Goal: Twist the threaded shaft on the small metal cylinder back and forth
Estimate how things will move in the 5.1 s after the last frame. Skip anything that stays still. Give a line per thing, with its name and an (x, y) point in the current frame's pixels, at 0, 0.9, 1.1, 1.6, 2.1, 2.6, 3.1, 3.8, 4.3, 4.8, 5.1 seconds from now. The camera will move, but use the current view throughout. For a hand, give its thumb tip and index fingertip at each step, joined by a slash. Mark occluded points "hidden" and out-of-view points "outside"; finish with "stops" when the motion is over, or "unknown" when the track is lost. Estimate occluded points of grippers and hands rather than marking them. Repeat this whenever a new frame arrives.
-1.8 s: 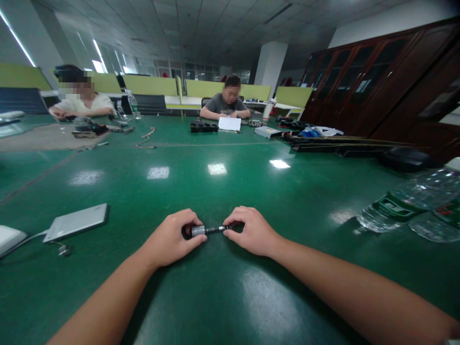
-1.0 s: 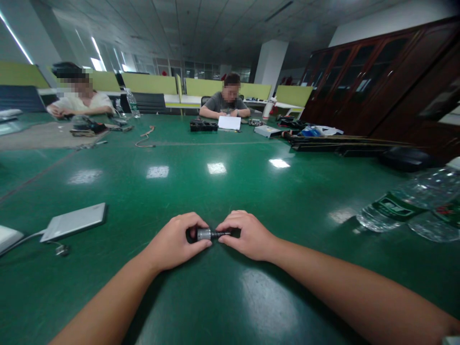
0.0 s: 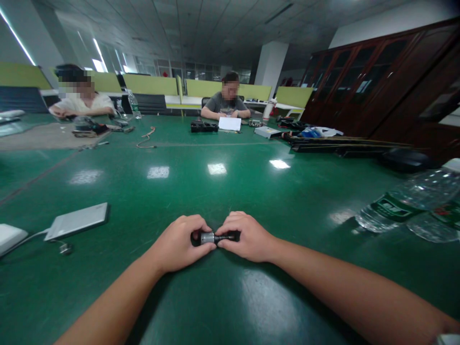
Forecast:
metal cylinder with shaft: (208, 238) (207, 237) (206, 237) (205, 237) (203, 235) (201, 234) (200, 231) (199, 231) (207, 237) stops
left hand: (212, 246)/(210, 237) (211, 245)/(209, 237) (211, 244)/(208, 237) (210, 244)/(207, 237) (208, 243)/(206, 236) (206, 241)/(203, 235) (205, 237)/(202, 233) (204, 238)/(201, 233) (212, 244)/(211, 236) (213, 248)/(213, 238) (213, 248)/(213, 239)
right hand: (220, 244)/(215, 239) (221, 243)/(215, 239) (221, 242)/(216, 239) (223, 241)/(217, 239) (220, 243)/(220, 238) (221, 241)/(221, 237) (224, 236)/(224, 233) (222, 235)/(221, 231) (219, 241)/(217, 237) (217, 245)/(215, 240) (219, 245)/(215, 240)

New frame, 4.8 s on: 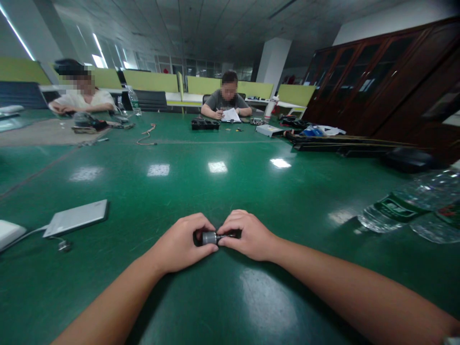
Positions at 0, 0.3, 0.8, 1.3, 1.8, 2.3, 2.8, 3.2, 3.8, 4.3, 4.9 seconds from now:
metal cylinder with shaft: (211, 238) (211, 237) (211, 237) (209, 235) (207, 235) (205, 233) (204, 232) (202, 231) (200, 229) (198, 227) (207, 232)
black coil spring: (230, 235) (230, 235) (230, 234) (229, 234) (230, 234) (231, 232) (231, 230) (233, 229) (235, 228) (235, 225) (229, 230)
left hand: (214, 246)/(214, 237) (214, 246)/(214, 237) (214, 244)/(215, 237) (212, 243)/(212, 236) (211, 243)/(211, 236) (208, 241)/(208, 233) (207, 240)/(207, 232) (206, 238)/(206, 232) (204, 234)/(204, 229) (204, 233)/(202, 228) (211, 240)/(212, 232)
right hand: (218, 243)/(217, 239) (220, 244)/(216, 239) (221, 242)/(217, 239) (222, 242)/(218, 238) (222, 241)/(218, 237) (223, 239)/(221, 235) (222, 238)/(222, 235) (223, 237)/(223, 234) (226, 235)/(226, 232) (225, 230)/(225, 228) (221, 239)/(217, 232)

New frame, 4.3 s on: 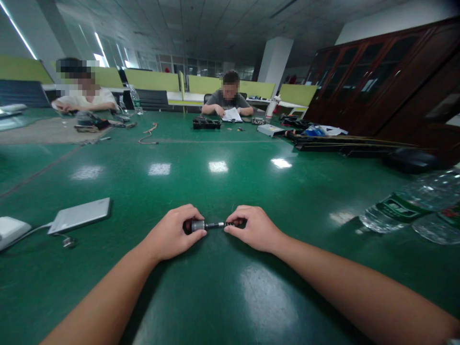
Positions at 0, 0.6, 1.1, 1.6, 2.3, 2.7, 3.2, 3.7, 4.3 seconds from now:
metal cylinder with shaft: (200, 225) (208, 230) (212, 234) (212, 234) (211, 233) (210, 232) (208, 231) (205, 229) (201, 225)
black coil spring: (236, 223) (230, 229) (231, 231) (231, 232) (231, 232) (231, 231) (233, 230) (234, 228) (237, 227)
left hand: (205, 231)/(203, 226) (212, 238)/(213, 230) (215, 245)/(215, 233) (217, 241)/(216, 235) (216, 240)/(215, 234) (215, 240)/(214, 234) (213, 238)/(212, 232) (211, 235)/(209, 230) (207, 230)/(204, 226)
right hand: (227, 228)/(226, 226) (222, 237)/(219, 230) (221, 240)/(217, 234) (221, 240)/(217, 235) (223, 239)/(219, 235) (224, 239)/(221, 235) (223, 237)/(223, 234) (225, 234)/(225, 232) (227, 232)/(228, 231)

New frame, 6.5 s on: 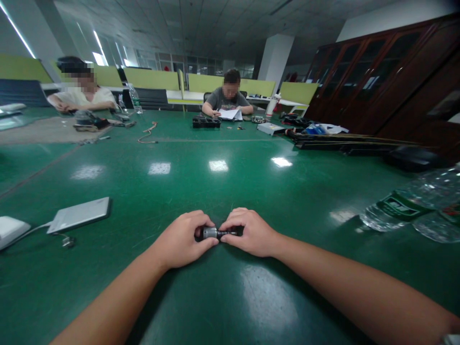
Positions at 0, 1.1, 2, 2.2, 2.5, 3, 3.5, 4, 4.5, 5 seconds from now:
metal cylinder with shaft: (211, 233) (209, 231) (207, 229) (206, 229) (205, 229) (205, 228) (203, 227) (202, 226) (210, 231) (211, 233)
right hand: (222, 239)/(218, 235) (224, 238)/(220, 235) (225, 236)/(224, 233) (225, 235)/(223, 232) (225, 234)/(225, 232) (226, 233)/(225, 230) (226, 232)/(225, 230) (225, 230)/(224, 227) (221, 238)/(217, 233) (221, 241)/(218, 235)

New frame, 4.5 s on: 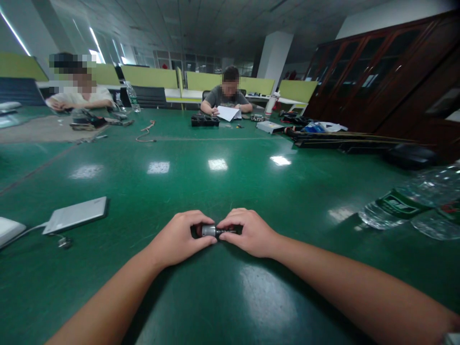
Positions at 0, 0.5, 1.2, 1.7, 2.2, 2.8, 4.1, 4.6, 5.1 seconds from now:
metal cylinder with shaft: (209, 231) (210, 232) (206, 232) (203, 231) (201, 228) (198, 226) (209, 230) stops
left hand: (215, 240)/(217, 228) (214, 241)/(213, 232) (210, 241)/(209, 232) (207, 239)/(205, 232) (205, 236)/(203, 229) (203, 234)/(200, 227) (213, 238)/(214, 229) stops

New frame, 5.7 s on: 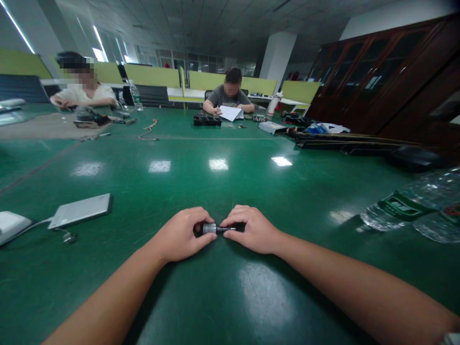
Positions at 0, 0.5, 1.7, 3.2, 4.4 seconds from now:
metal cylinder with shaft: (210, 228) (209, 228) hidden (200, 223) (209, 227)

